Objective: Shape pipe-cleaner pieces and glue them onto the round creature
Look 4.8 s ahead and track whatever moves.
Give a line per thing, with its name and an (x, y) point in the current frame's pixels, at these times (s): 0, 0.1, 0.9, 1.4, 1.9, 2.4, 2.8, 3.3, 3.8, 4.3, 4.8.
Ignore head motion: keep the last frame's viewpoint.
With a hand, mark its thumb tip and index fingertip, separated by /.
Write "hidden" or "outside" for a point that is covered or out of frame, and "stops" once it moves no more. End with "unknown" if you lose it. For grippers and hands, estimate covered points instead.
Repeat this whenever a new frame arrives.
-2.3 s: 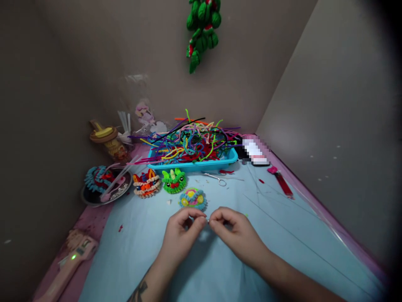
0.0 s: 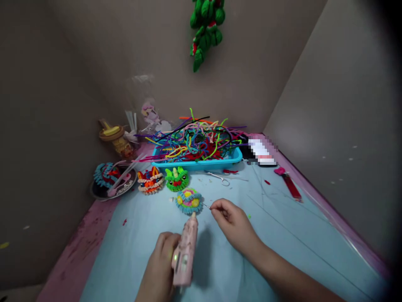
pink hot glue gun: (184, 254) (184, 252) (196, 240) (198, 240) stops
small craft eye on a thin pin: (207, 207) (207, 205) (207, 204) (208, 204) (207, 205) (206, 206) (206, 206) (206, 206) (206, 206) (205, 203) (200, 199)
left hand: (180, 255)/(183, 238) (181, 257)/(185, 239) (190, 251)/(189, 235) (197, 250)/(189, 237) (194, 248)/(188, 242) (195, 250)/(189, 244) (195, 250)/(188, 244) (194, 251)/(188, 245) (197, 250)/(190, 234) stops
right hand: (214, 210)/(211, 211) (213, 210)/(211, 210) (215, 208)/(212, 209) (215, 209)/(213, 209) (215, 209)/(212, 210) (214, 209)/(211, 210) (214, 210)/(211, 211) (214, 209)/(211, 210) (214, 210)/(211, 211) (214, 204)/(208, 206) (207, 200)/(201, 203)

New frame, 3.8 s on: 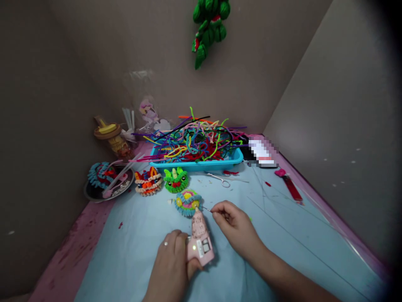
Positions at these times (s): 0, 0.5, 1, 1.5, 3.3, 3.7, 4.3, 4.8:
pink hot glue gun: (199, 244) (200, 245) (201, 245) (201, 246) hidden (75, 262) stops
small craft eye on a thin pin: (207, 210) (206, 206) (201, 202) (200, 202) (197, 204) (198, 203) hidden hidden
right hand: (215, 213)/(213, 215) (216, 208)/(209, 209) (208, 203)/(202, 206) (208, 203)/(201, 206) (208, 206)/(196, 207) (204, 205)/(200, 207) (202, 207)/(198, 209) (201, 207)/(200, 212)

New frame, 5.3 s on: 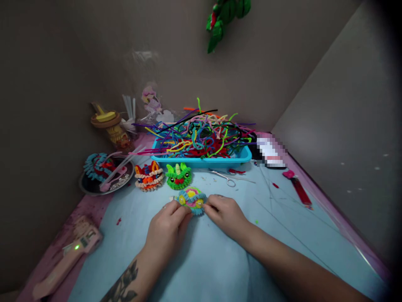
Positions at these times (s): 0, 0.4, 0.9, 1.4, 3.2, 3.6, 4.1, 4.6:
left hand: (189, 214)/(190, 215) (189, 216)/(191, 217) (190, 216)/(191, 217) (188, 215)/(190, 215) (105, 194)/(104, 197) (159, 201)/(162, 196) (166, 207)/(170, 198) (165, 206)/(170, 199)
right hand: (206, 206)/(212, 215) (206, 204)/(213, 213) (206, 203)/(216, 210) (208, 202)/(214, 208) (231, 188)/(227, 190) (234, 192)/(225, 185) (217, 215)/(199, 208) (216, 212)/(200, 201)

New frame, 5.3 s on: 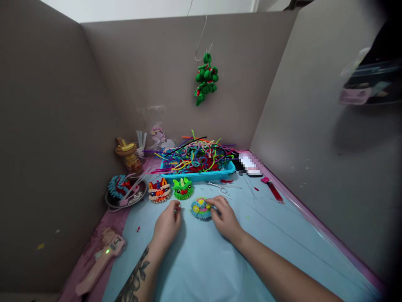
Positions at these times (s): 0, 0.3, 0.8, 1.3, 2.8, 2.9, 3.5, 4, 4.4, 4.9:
left hand: (178, 212)/(180, 205) (178, 212)/(180, 206) (177, 213)/(180, 205) (177, 213)/(180, 206) (204, 217)/(193, 191) (204, 217)/(193, 192) (203, 217)/(193, 193) stops
right hand: (215, 210)/(205, 201) (216, 209)/(209, 202) (214, 207)/(214, 201) (214, 210)/(212, 200) (210, 208)/(212, 196) (210, 208)/(212, 197) (210, 207)/(212, 198) (209, 207)/(211, 198) (209, 208)/(210, 197) (230, 192)/(233, 187)

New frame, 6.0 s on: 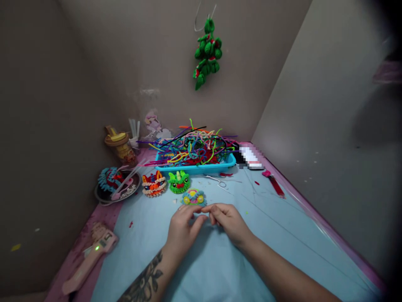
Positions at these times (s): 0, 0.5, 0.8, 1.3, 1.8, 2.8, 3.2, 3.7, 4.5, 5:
yellow pipe cleaner: hidden hidden hidden hidden hidden hidden hidden hidden (172, 159) (197, 116)
left hand: (203, 216)/(204, 210) (192, 209)/(193, 213) (191, 209)/(192, 212) (158, 194)/(160, 196) (159, 203)/(160, 194) (181, 208)/(182, 213) (179, 207)/(182, 211) (178, 205)/(173, 216) stops
right hand: (210, 206)/(203, 217) (227, 194)/(220, 196) (205, 211)/(198, 197) (224, 188)/(229, 196) (252, 191)/(247, 189) (237, 182)/(234, 181) (224, 152)/(226, 151) (196, 145)/(194, 149) (180, 157)/(182, 157) (191, 116)/(192, 120)

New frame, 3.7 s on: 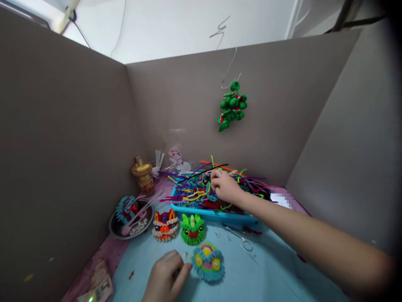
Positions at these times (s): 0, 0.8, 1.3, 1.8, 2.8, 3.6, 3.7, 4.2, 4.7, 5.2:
yellow pipe cleaner: hidden (189, 196) (220, 158) (208, 266) outside outside outside outside outside outside
left hand: (188, 264)/(180, 279) (189, 270)/(184, 283) (187, 268)/(181, 283) (196, 278)/(197, 253) outside outside outside outside outside outside
right hand: (217, 187)/(215, 192) (198, 195)/(200, 197) (214, 158)/(214, 161) (210, 268)/(212, 263) outside outside outside outside outside outside

